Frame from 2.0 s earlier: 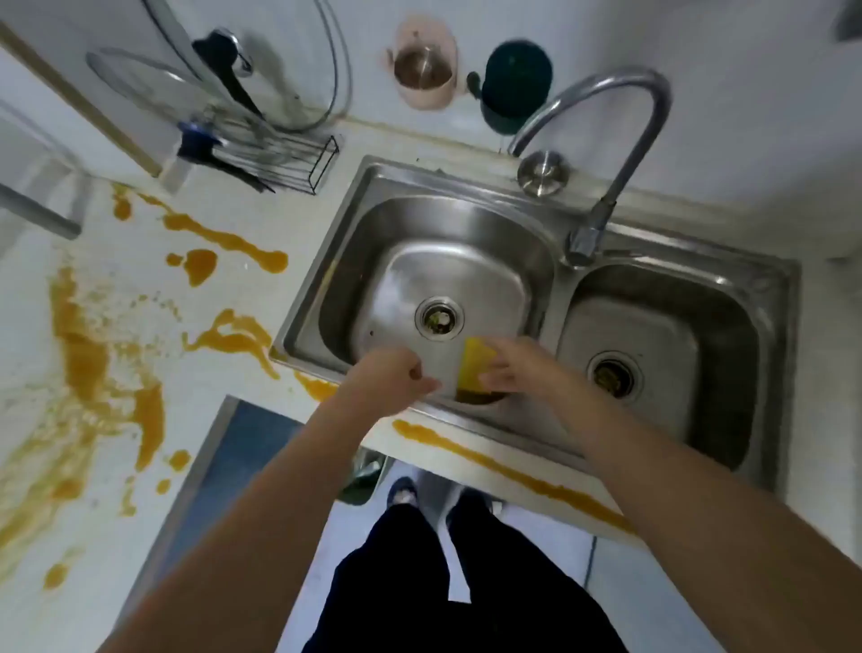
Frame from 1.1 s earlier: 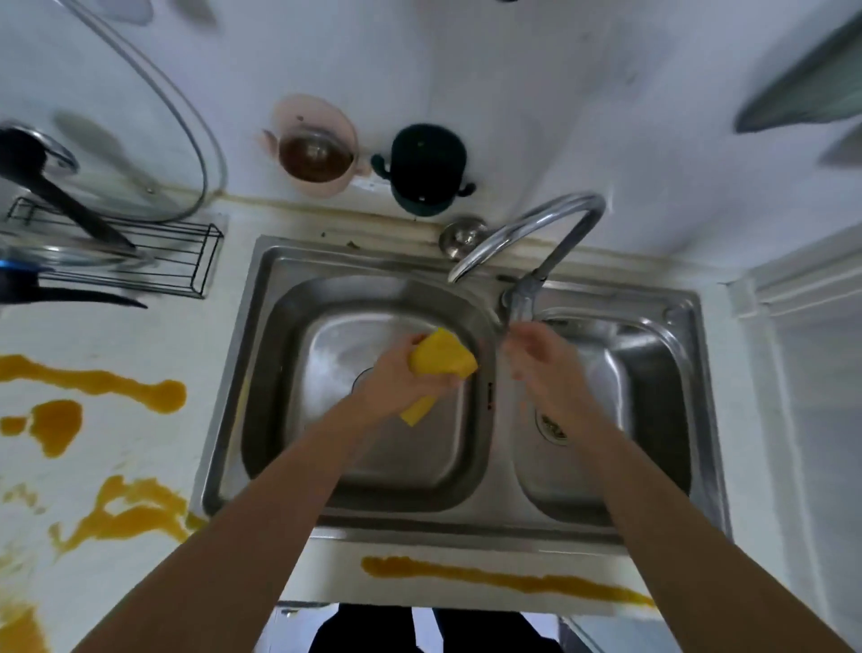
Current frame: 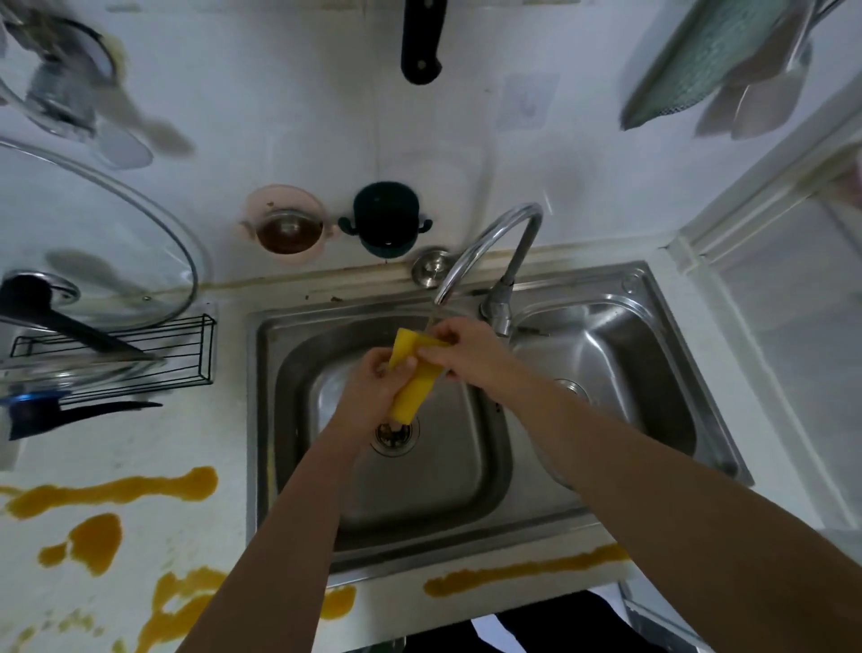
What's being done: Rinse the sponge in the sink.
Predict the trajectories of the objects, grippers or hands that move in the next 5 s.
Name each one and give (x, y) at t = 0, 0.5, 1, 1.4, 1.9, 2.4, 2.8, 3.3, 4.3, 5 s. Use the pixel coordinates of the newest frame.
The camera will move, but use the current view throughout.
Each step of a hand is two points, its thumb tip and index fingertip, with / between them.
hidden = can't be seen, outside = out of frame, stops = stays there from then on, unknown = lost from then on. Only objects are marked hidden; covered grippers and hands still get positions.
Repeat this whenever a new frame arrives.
yellow sponge: (414, 372) (416, 358) (415, 369) (419, 372) (406, 368) (419, 351) (423, 343) (407, 343) (398, 324) (428, 333)
left hand: (421, 355)/(407, 355) (391, 330)/(409, 335) (413, 347)/(414, 357) (423, 355)/(414, 353) (409, 349)/(402, 346) (396, 321)/(434, 323) (391, 322)/(424, 314) (371, 336)/(394, 312) (350, 304)/(390, 300) (424, 295)/(436, 314)
right hand: (418, 350)/(423, 341) (412, 325)/(412, 335) (418, 346)/(416, 360) (422, 366)/(425, 360) (414, 327)/(419, 354) (417, 345)/(410, 312) (461, 331)/(458, 334) (441, 315)/(434, 313) (439, 312)/(428, 301) (475, 323)/(459, 318)

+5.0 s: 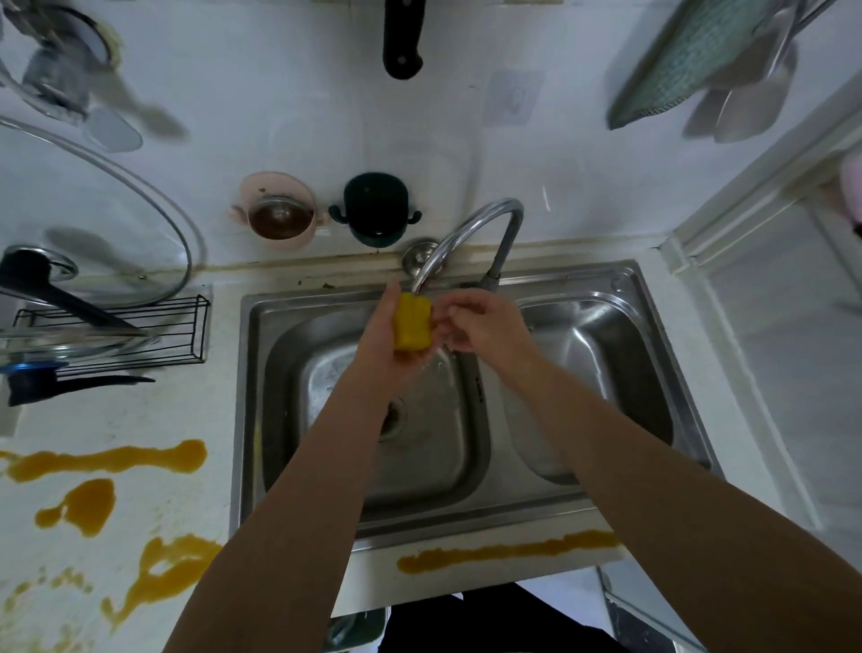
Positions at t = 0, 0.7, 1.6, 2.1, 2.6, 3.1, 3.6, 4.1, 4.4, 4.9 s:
yellow sponge: (412, 322) hidden (429, 318) (420, 319) (410, 316) (410, 316) (422, 297) (373, 326) (371, 332) (408, 364)
thin metal faucet lever: (516, 325) (516, 325) (516, 325) (516, 325) (516, 325) (516, 325) (516, 325) (516, 325) (515, 310) (540, 318)
left hand: (407, 285)/(422, 305) (408, 303)/(415, 336) (387, 288)/(423, 296) (370, 295)/(404, 298) (385, 276)/(417, 300) (388, 282)/(429, 296) (394, 255)/(442, 269) (393, 291)/(391, 312) (385, 292)/(379, 316) (413, 315)/(429, 344)
right hand: (455, 314)/(440, 308) (501, 364)/(487, 364) (517, 389)/(507, 391) (459, 328)/(448, 314) (433, 310)/(423, 294) (481, 330)/(473, 317) (524, 357)/(518, 359) (505, 362)/(499, 361) (507, 334)/(507, 337) (457, 356)/(456, 390)

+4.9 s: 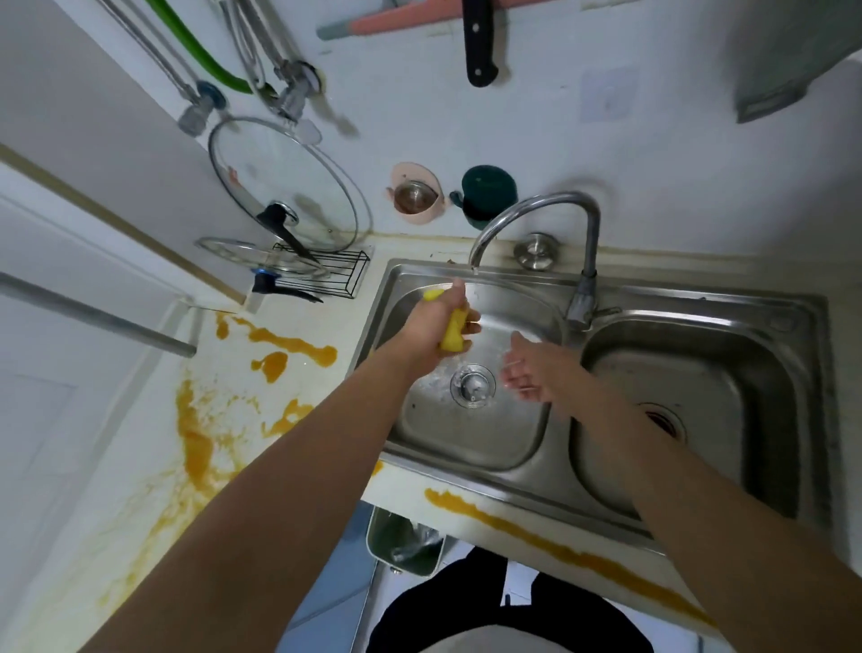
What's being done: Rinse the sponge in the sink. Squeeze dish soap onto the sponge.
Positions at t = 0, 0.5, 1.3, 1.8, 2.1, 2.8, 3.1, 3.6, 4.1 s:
yellow sponge: (450, 320) (404, 355) outside outside outside outside outside outside outside
left hand: (465, 283)/(470, 308) (396, 335)/(409, 352) outside outside outside outside outside outside outside
right hand: (511, 334)/(504, 365) (400, 334)/(409, 340) (1, 613)/(32, 606) outside outside outside outside outside outside

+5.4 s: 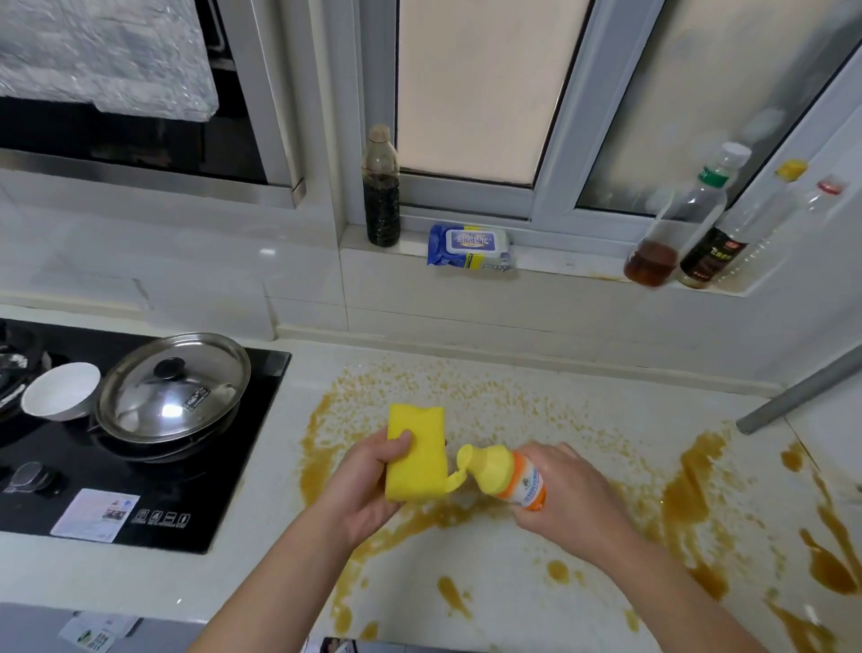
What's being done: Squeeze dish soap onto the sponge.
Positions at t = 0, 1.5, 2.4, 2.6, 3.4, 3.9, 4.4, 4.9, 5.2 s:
yellow sponge: (416, 452) (456, 473) (452, 454) (459, 465) (446, 455) (472, 401) (477, 384) (474, 356) (467, 352)
orange and yellow dish soap bottle: (515, 478) (554, 376) (582, 443) (595, 424) (530, 477) (501, 500) (492, 477) (576, 259) (578, 215)
left hand: (419, 437)/(434, 430) (443, 440)/(477, 449) (440, 438)/(480, 444) (449, 446)/(485, 457) (436, 437)/(486, 440) (462, 384)/(502, 387) (463, 367)/(496, 371) (467, 319)/(489, 341) (460, 321)/(476, 342)
right hand: (514, 513)/(515, 470) (542, 415)/(519, 378) (559, 473)/(543, 440) (570, 453)/(556, 418) (510, 501)/(536, 480) (497, 518)/(510, 499) (486, 508)/(500, 485) (559, 247)/(587, 242) (563, 196)/(589, 198)

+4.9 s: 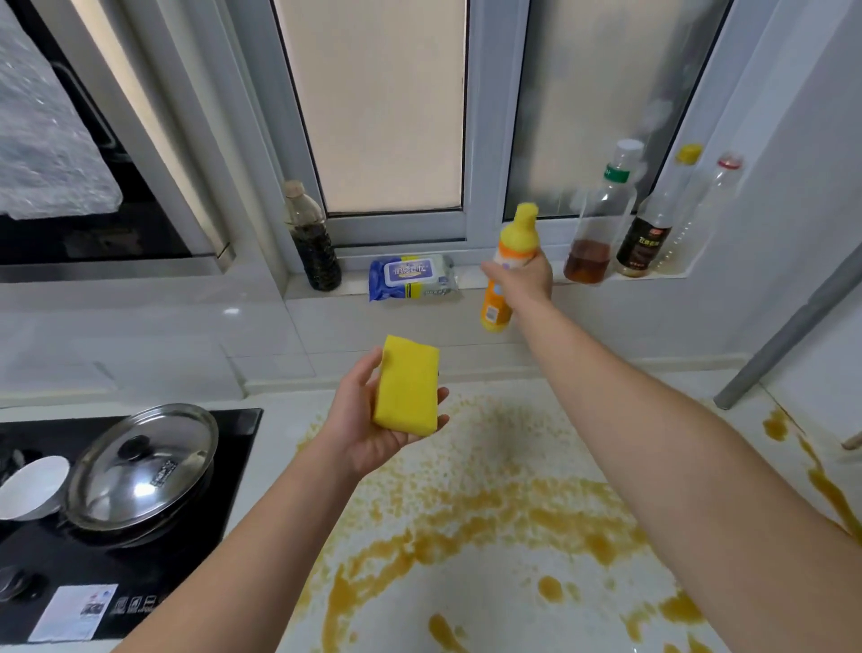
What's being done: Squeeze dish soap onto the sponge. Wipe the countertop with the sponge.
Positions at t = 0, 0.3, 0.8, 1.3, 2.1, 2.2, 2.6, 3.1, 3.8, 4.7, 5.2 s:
yellow sponge: (407, 385) (403, 382) (373, 378) (346, 454) (334, 644) outside outside (489, 642) (354, 618) (324, 564) (292, 550)
orange and yellow dish soap bottle: (509, 269) (507, 226) (497, 218) (501, 234) (501, 234) (501, 234) hidden hidden hidden hidden hidden
left hand: (390, 352)/(423, 367) (389, 354)/(414, 370) (354, 351)/(377, 363) (319, 443)/(345, 440) (325, 618)/(329, 599) (320, 628)/(326, 607) outside outside outside outside (125, 652)/outside
right hand: (481, 264)/(509, 253) (480, 213)/(508, 210) (475, 249)/(494, 240) (379, 446)/(339, 461) (321, 633)/(318, 631) (339, 649)/(342, 639) (460, 643)/(459, 651) (467, 636)/(501, 648) (332, 631)/(366, 629) (315, 580)/(332, 577) (286, 568)/(303, 556)

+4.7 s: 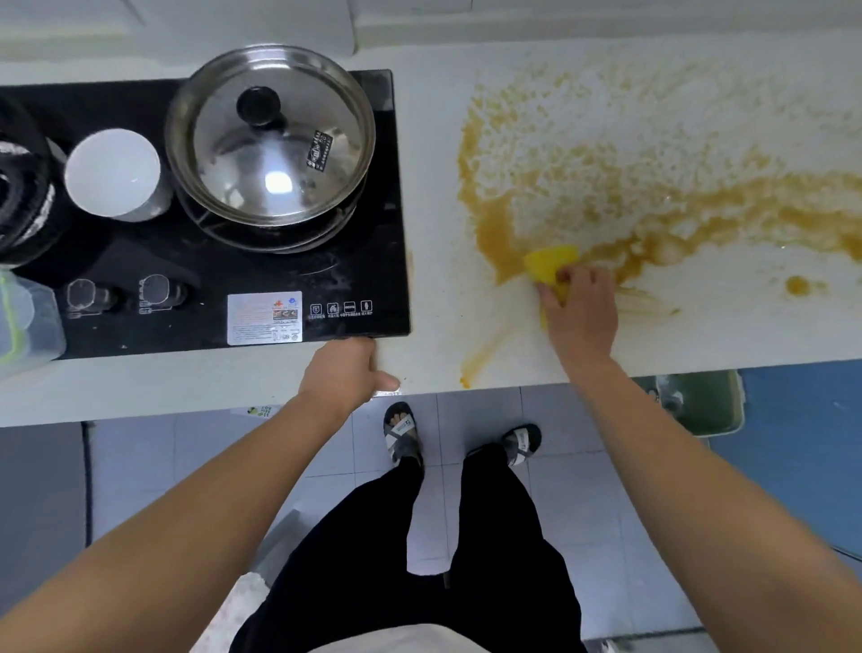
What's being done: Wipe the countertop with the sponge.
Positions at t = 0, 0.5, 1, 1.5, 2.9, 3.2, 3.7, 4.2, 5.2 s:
yellow sponge: (550, 269) (505, 256) (448, 308) (439, 302) (532, 219) (451, 306) (449, 247) (471, 200) (491, 158)
left hand: (394, 384)/(366, 377) (361, 353)/(366, 357) (396, 286)/(400, 281) (389, 283)/(389, 277) (388, 284)/(385, 282) (387, 284)/(385, 283) (389, 283)/(386, 283) stops
right hand: (542, 286)/(560, 283) (505, 275)/(518, 262) (449, 331)/(444, 300) (451, 319)/(439, 297) (528, 228)/(535, 207) (463, 319)/(449, 301) (472, 266)/(454, 244) (472, 208)/(473, 188) (489, 165)/(498, 142)

